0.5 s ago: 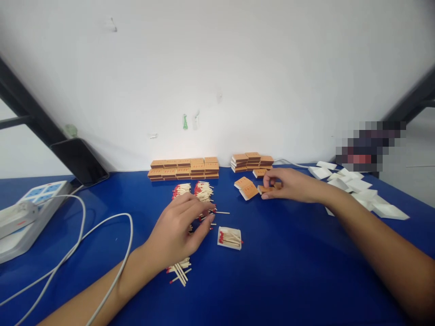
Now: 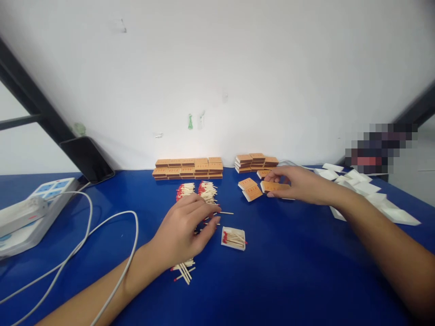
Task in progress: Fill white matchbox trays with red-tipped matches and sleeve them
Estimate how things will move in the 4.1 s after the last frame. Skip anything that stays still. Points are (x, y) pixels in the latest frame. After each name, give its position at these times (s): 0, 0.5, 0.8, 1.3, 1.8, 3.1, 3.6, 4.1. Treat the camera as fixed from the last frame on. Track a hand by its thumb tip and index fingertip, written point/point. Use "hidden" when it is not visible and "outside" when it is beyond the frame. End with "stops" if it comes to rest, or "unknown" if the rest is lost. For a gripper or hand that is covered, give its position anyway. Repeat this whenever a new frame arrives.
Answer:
orange matchbox sleeve: (253, 192) (246, 184) (250, 177) (246, 159) (243, 152) stops
orange matchbox sleeve: (273, 187) (256, 188) (262, 175) (258, 157) (253, 150) (262, 153) (257, 152) (256, 152)
left hand: (217, 219)/(225, 212) (218, 221)/(225, 216) (217, 220)/(224, 216) (217, 221)/(223, 217) (217, 223)/(220, 223) (217, 223)/(221, 222) (218, 223)/(220, 223) (218, 224)/(221, 226)
right hand: (266, 193)/(266, 184) (255, 196)/(248, 185) (258, 183)/(253, 171) (251, 163)/(249, 155) (248, 156)/(247, 147) (262, 154)/(262, 152) (260, 154)/(257, 156) (258, 172)/(275, 172)

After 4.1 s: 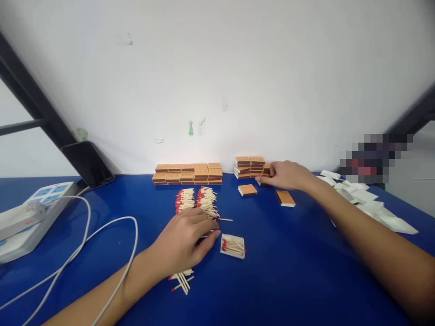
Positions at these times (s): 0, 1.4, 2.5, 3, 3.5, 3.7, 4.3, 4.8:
orange matchbox sleeve: (247, 190) (247, 190) (247, 190) (246, 190) (274, 177) (281, 173) stops
orange matchbox sleeve: (262, 180) (267, 162) stops
orange matchbox sleeve: (285, 197) (285, 197) (285, 197) (285, 197) (285, 197) (285, 197) (288, 199) (287, 168)
right hand: (258, 179)/(274, 178) (267, 166)/(276, 169) (247, 176)/(240, 176) (246, 192)/(246, 183) unknown

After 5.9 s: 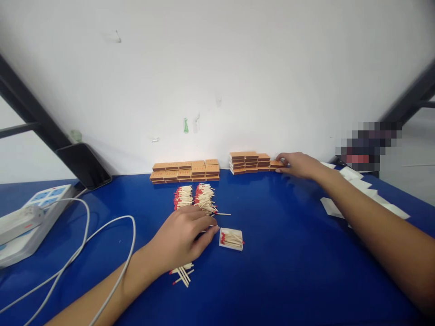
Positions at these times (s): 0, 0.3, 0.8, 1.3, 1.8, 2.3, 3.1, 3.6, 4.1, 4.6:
orange matchbox sleeve: (212, 168) (212, 168) (212, 168) (210, 172) (255, 148) (279, 162) stops
orange matchbox sleeve: (211, 162) (211, 162) (211, 162) (211, 162) (211, 162) (211, 162) (212, 164) (216, 155) (232, 190) (217, 205)
left hand: (217, 229)/(218, 231) (217, 229)/(217, 230) (215, 225)/(218, 225) (214, 225)/(215, 228) (216, 230)/(218, 235) (216, 226)/(220, 228) (214, 226)/(215, 229) (215, 230)/(214, 236) (214, 218)/(215, 203) (215, 218)/(212, 199)
right hand: (277, 169)/(277, 163) (277, 170)/(276, 164) (246, 168)/(245, 165) (210, 182)/(212, 171) (250, 159)/(253, 153) (274, 165)/(277, 158) (211, 169)/(212, 166) (216, 157)/(220, 152) (234, 198)/(232, 188) (220, 214)/(221, 194)

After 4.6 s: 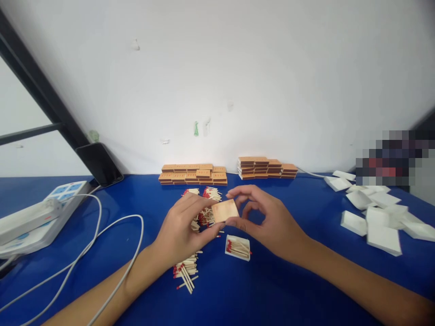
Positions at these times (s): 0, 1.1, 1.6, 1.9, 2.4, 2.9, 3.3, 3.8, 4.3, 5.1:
orange matchbox sleeve: (225, 211) (228, 207) (232, 206) (245, 193) (271, 192) (228, 174) (218, 169) (219, 165) stops
white matchbox tray: hidden (212, 212) (212, 212) (215, 208) (216, 212) (216, 215) (219, 216) (212, 206) (221, 205) (247, 203)
bunch of red-tipped matches: hidden (212, 212) (212, 212) (215, 207) (216, 211) (217, 214) (220, 215) (213, 205) (221, 203) (247, 201)
left hand: (222, 224)/(220, 204) (221, 222)/(217, 198) (222, 220)/(215, 203) (221, 216)/(212, 202) (222, 219)/(215, 204) (223, 224)/(216, 205) (224, 227)/(217, 207) (218, 216)/(209, 202) (232, 218)/(218, 202) (237, 199)/(238, 192)
right hand: (227, 220)/(230, 200) (230, 206)/(239, 214) (234, 200)/(241, 208) (245, 189)/(254, 197) (270, 189)/(285, 198) (229, 173)/(236, 181) (218, 169)/(227, 169) (219, 184)/(230, 192) (231, 199)/(228, 206) (250, 191)/(257, 197)

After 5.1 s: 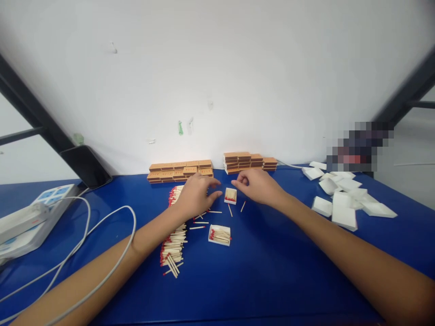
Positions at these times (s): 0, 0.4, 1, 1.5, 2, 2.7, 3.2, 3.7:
white matchbox tray: (230, 196) (229, 196) (226, 191) (224, 190) (224, 195) (254, 181) stops
left hand: (221, 193)/(222, 187) (235, 204)/(226, 193) (222, 197)/(226, 181) (224, 196)/(225, 188) (225, 203)/(227, 191) (223, 197)/(224, 188) (221, 218)/(224, 218) (225, 209)/(225, 211)
right hand: (233, 185)/(239, 190) (231, 195)/(239, 202) (227, 190)/(225, 186) (227, 194)/(228, 189) (228, 202)/(233, 198) (253, 184)/(259, 180) (242, 207)/(250, 208) (248, 202)/(251, 208)

